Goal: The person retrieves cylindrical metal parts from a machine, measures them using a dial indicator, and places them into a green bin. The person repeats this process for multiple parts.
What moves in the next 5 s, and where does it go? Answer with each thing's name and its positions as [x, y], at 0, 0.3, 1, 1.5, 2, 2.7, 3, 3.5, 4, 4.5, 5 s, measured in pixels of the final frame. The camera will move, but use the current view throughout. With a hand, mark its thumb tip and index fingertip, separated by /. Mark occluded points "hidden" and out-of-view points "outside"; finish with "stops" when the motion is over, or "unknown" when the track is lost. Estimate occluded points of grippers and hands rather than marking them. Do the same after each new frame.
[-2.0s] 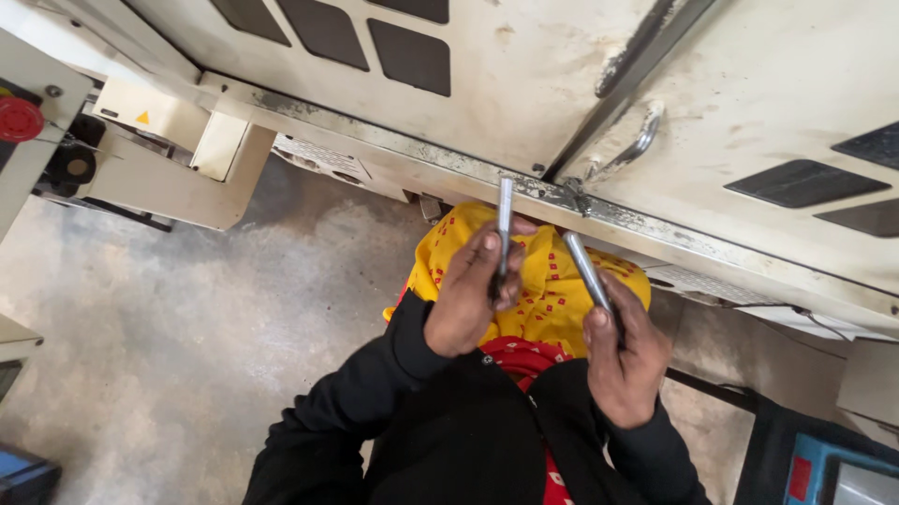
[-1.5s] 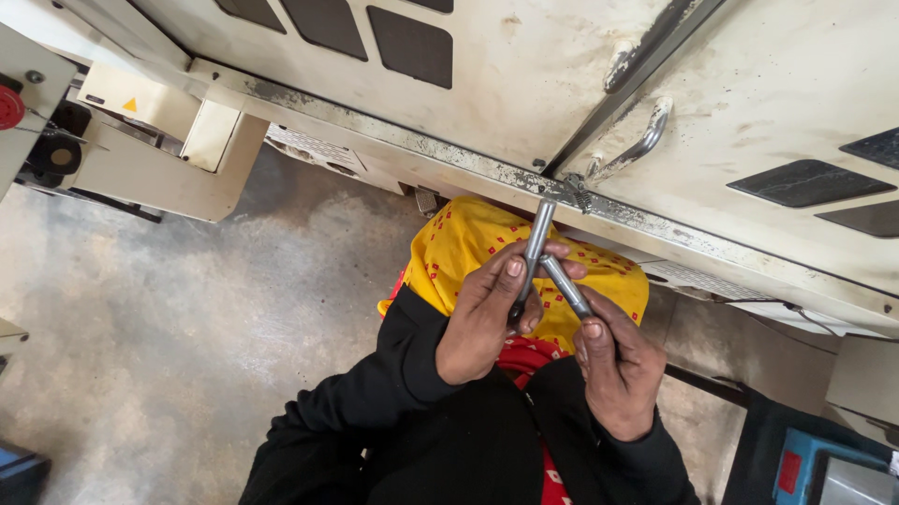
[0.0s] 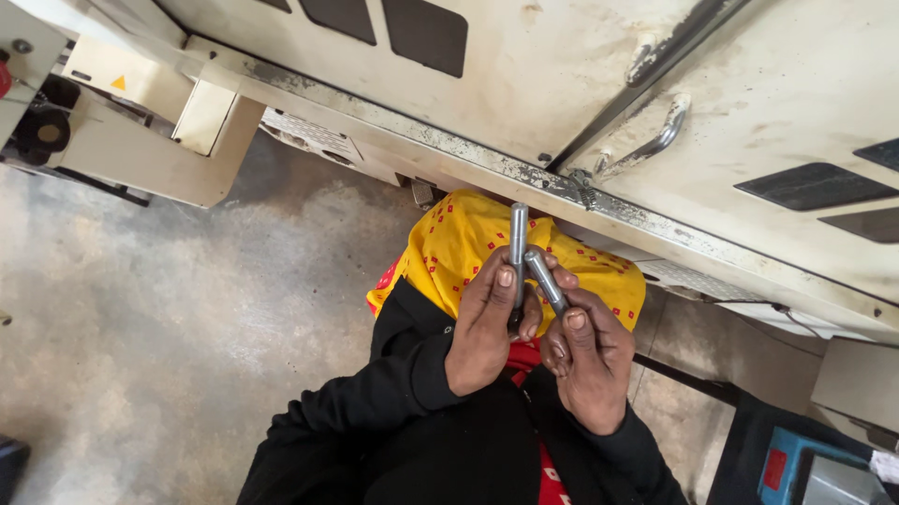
cylindrical steel rod: [517, 261] [515, 257] [525, 263] [523, 267] [511, 283] [514, 321] [508, 288] [535, 269] [533, 270] [539, 275] [558, 290]
cylindrical steel rod: [553, 292] [554, 295] [553, 295] [558, 284] [505, 247] [552, 282] [584, 284] [568, 311] [589, 304] [569, 316] [589, 299]
left hand: [505, 266]/[547, 260] [499, 263]/[546, 258] [514, 282]/[555, 268] [512, 278]/[548, 260] [504, 256]/[531, 250] [522, 300]/[537, 280] [507, 270]/[527, 253] [521, 258]/[567, 260] [540, 277]/[559, 269] [521, 267]/[573, 286] [538, 290]/[594, 284]
right hand: [578, 314]/[557, 286] [578, 314]/[555, 289] [577, 315]/[560, 305] [581, 309]/[567, 302] [522, 314]/[534, 272] [536, 294]/[536, 282] [589, 302]/[568, 284] [578, 336]/[569, 300] [596, 329]/[594, 297] [578, 340]/[572, 309] [598, 330]/[587, 297]

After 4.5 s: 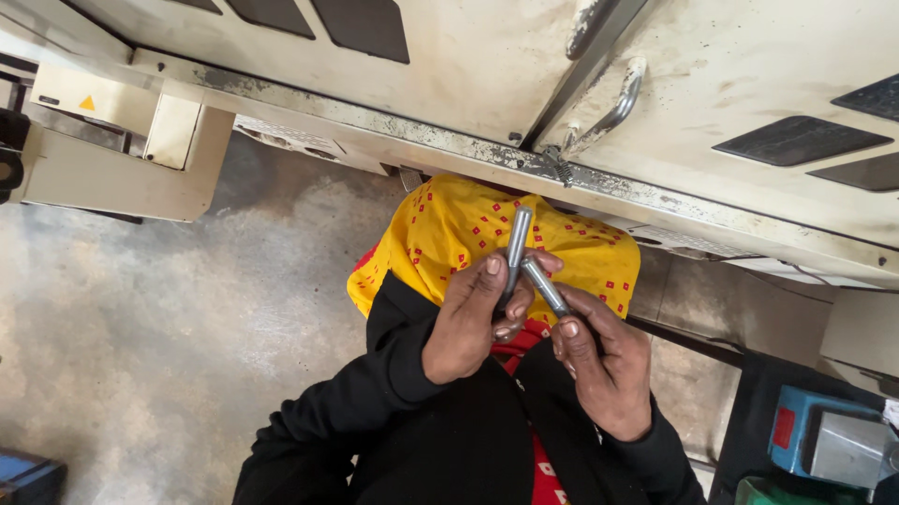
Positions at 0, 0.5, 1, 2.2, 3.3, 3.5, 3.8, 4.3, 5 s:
cylindrical steel rod: [513, 261] [534, 274] [520, 262] [516, 264] [566, 302] [578, 311] [577, 321] [566, 312] [563, 320]
cylindrical steel rod: [552, 297] [571, 278] [557, 302] [563, 305] [636, 291] [618, 287] [627, 295] [629, 290] [639, 311]
left hand: [492, 255]/[550, 268] [511, 277]/[572, 263] [496, 265]/[561, 269] [492, 255]/[559, 256] [568, 319]/[569, 290] [566, 330]/[568, 297] [568, 330]/[566, 307] [553, 309]/[555, 287] [549, 326]/[547, 298]
right hand: [563, 321]/[555, 289] [581, 309]/[569, 276] [571, 328]/[560, 293] [580, 332]/[567, 298] [605, 325]/[602, 293] [589, 321]/[598, 293] [596, 330]/[600, 305] [599, 328]/[602, 295] [619, 335]/[621, 305]

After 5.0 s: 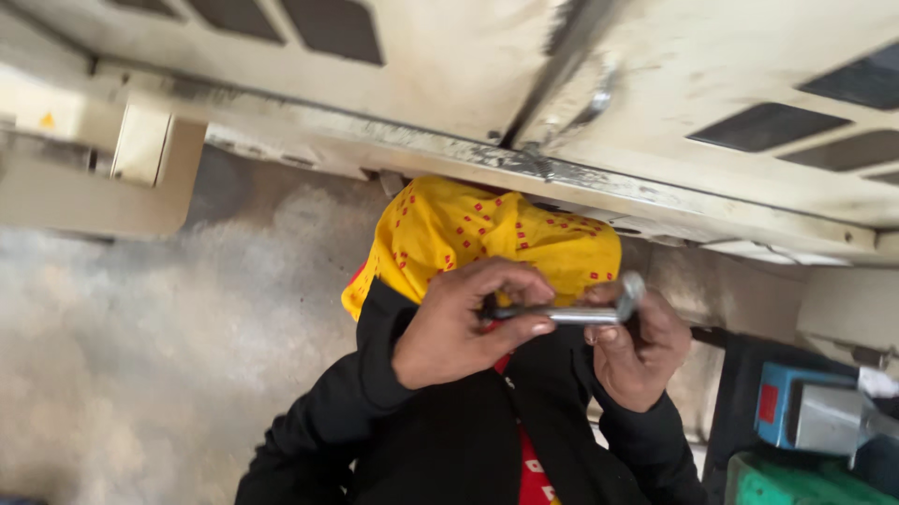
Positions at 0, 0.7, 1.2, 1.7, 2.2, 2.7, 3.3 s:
cylindrical steel rod: [553, 314] [455, 251] [461, 251] [464, 252] [458, 252] [464, 255] [475, 256]
cylindrical steel rod: [627, 300] [813, 432] [831, 460] [823, 463] [842, 464] [849, 462] [855, 463]
left hand: [539, 321]/[536, 293] [444, 254]/[463, 266] [451, 252]/[470, 264] [454, 254]/[471, 266] [450, 252]/[467, 265] [455, 255]/[474, 269] [466, 258]/[484, 270]
right hand: [608, 326]/[608, 295] [802, 408]/[802, 405] [797, 440]/[817, 453] [781, 438]/[796, 448] [802, 436]/[816, 446] [811, 435]/[822, 446] [817, 435]/[825, 443]

